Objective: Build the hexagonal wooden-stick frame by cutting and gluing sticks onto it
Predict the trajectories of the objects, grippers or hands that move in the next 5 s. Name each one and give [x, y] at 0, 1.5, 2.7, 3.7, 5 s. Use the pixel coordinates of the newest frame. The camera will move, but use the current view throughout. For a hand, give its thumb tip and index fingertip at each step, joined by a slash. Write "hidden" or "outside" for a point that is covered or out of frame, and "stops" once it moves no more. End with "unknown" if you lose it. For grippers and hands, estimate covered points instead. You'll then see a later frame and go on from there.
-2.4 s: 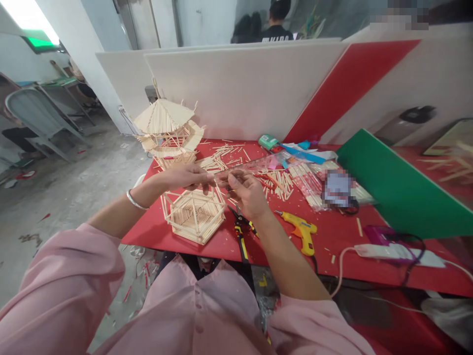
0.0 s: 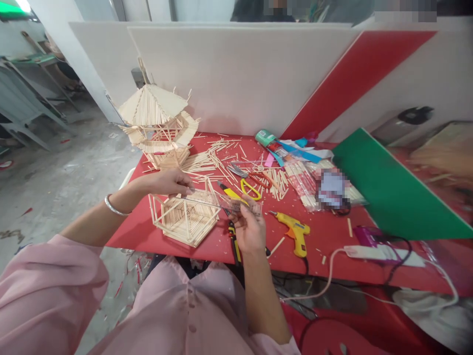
left hand: [190, 194]/[189, 197] [188, 194]/[189, 195] [186, 193]/[188, 195] [185, 193]/[187, 196] [177, 203]/[176, 208]
right hand: [241, 206]/[244, 197] [240, 206]/[243, 198] [239, 206]/[242, 197] [239, 206]/[242, 197] [248, 232]/[246, 227]

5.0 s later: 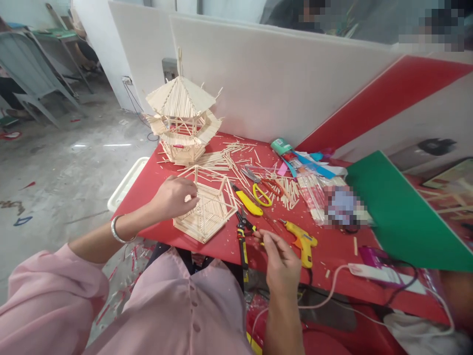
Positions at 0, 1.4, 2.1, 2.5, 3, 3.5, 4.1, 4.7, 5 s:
short wooden stick: [255, 231] [204, 198] [203, 202] [205, 202] [253, 192] [236, 184] hidden hidden hidden
long wooden stick: hidden hidden hidden hidden hidden hidden hidden [278, 144] [249, 272]
left hand: [196, 197]/[194, 202] [198, 197]/[195, 203] [198, 196]/[196, 202] [197, 196]/[195, 203] [199, 197]/[195, 203] [191, 185]/[189, 192] [186, 177]/[185, 182] [183, 171]/[187, 175] [192, 193]/[196, 197]
right hand: [263, 235]/[260, 230] [202, 203]/[200, 206] [203, 204]/[201, 212] [201, 205]/[204, 212] [251, 192]/[242, 189] [237, 185]/[236, 185] [233, 171]/[235, 170] [267, 145]/[261, 140] [231, 243]/[220, 229]

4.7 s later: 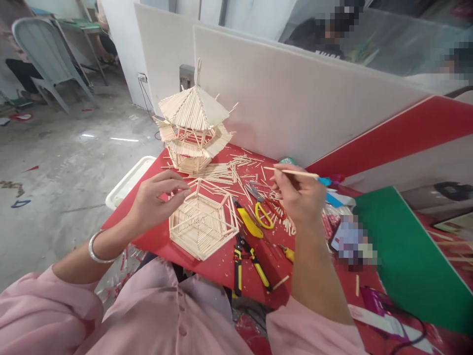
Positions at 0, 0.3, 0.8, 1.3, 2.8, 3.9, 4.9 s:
long wooden stick: [291, 173] [245, 315] [218, 305] [213, 299] [206, 297] [205, 297] [230, 316]
left hand: [188, 189]/[191, 193] [195, 213]/[197, 217] [207, 210]/[212, 212] [207, 214]/[210, 214] [205, 215]/[210, 218] [207, 238]/[207, 250] [226, 265]/[214, 277]
right hand: [279, 171]/[273, 164] [229, 275]/[219, 260] [210, 273]/[203, 256] [206, 268]/[202, 253] [202, 267]/[201, 266] [202, 266]/[201, 266] [214, 280]/[212, 271]

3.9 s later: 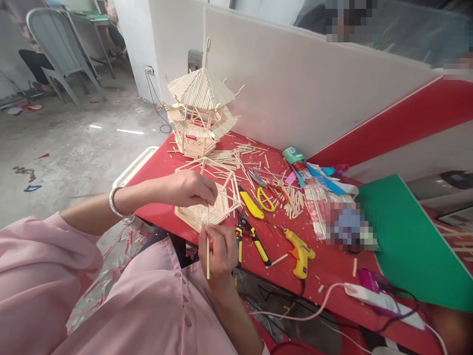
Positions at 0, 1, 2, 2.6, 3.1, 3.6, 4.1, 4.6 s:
long wooden stick: [208, 254] [231, 262] [274, 236] [276, 231] [284, 237] [283, 243] [291, 254] [275, 242]
black and yellow pliers: [248, 233] [248, 233] [244, 236] [276, 270] [265, 265] [263, 266] [266, 270] [270, 277]
left hand: [211, 201]/[210, 213] [228, 219]/[217, 232] [266, 252]/[253, 250] [266, 246]/[255, 242] [264, 247]/[258, 249] [256, 248]/[258, 259] [263, 259]/[254, 273] [255, 249]/[254, 254]
right hand: [205, 231]/[204, 228] [216, 238]/[215, 226] [233, 256]/[257, 236] [269, 303]/[257, 272] [265, 293]/[271, 254] [260, 291]/[265, 255] [263, 290]/[266, 258] [270, 300]/[261, 262]

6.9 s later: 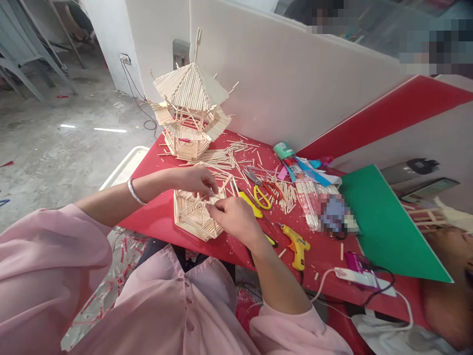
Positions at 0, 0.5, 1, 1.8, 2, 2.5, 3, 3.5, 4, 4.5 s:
long wooden stick: [214, 197] [214, 198] [216, 198] [232, 187] [233, 194] [195, 207] [185, 210] [183, 217] [183, 224] [184, 223]
yellow hot glue gun: [296, 244] [296, 244] [296, 244] [296, 244] [296, 244] [296, 241] [292, 230] [284, 210] [239, 189] [235, 184]
left hand: [212, 196]/[215, 198] [209, 196]/[216, 197] [211, 197]/[216, 197] [223, 178]/[213, 182] [238, 196]/[224, 201] [206, 204]/[204, 205] [198, 210]/[192, 211] [199, 216]/[189, 218] [196, 221]/[187, 221] [197, 222]/[188, 221]
right hand: [208, 205]/[218, 221] [206, 204]/[216, 220] [210, 206]/[218, 222] [227, 199]/[224, 212] [227, 202]/[219, 207] [297, 246]/[300, 243] unknown

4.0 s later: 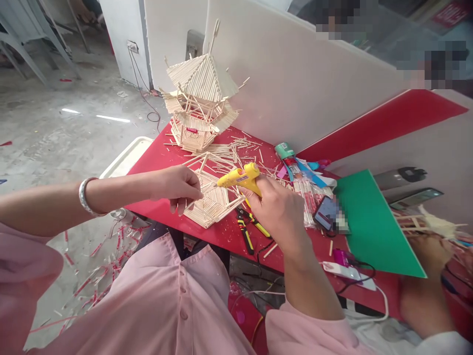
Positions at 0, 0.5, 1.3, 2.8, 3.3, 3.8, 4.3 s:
right hand: [243, 187]/[252, 183] [243, 182]/[250, 176] [244, 182]/[251, 180] [244, 181]/[252, 178] [244, 181]/[252, 175] stops

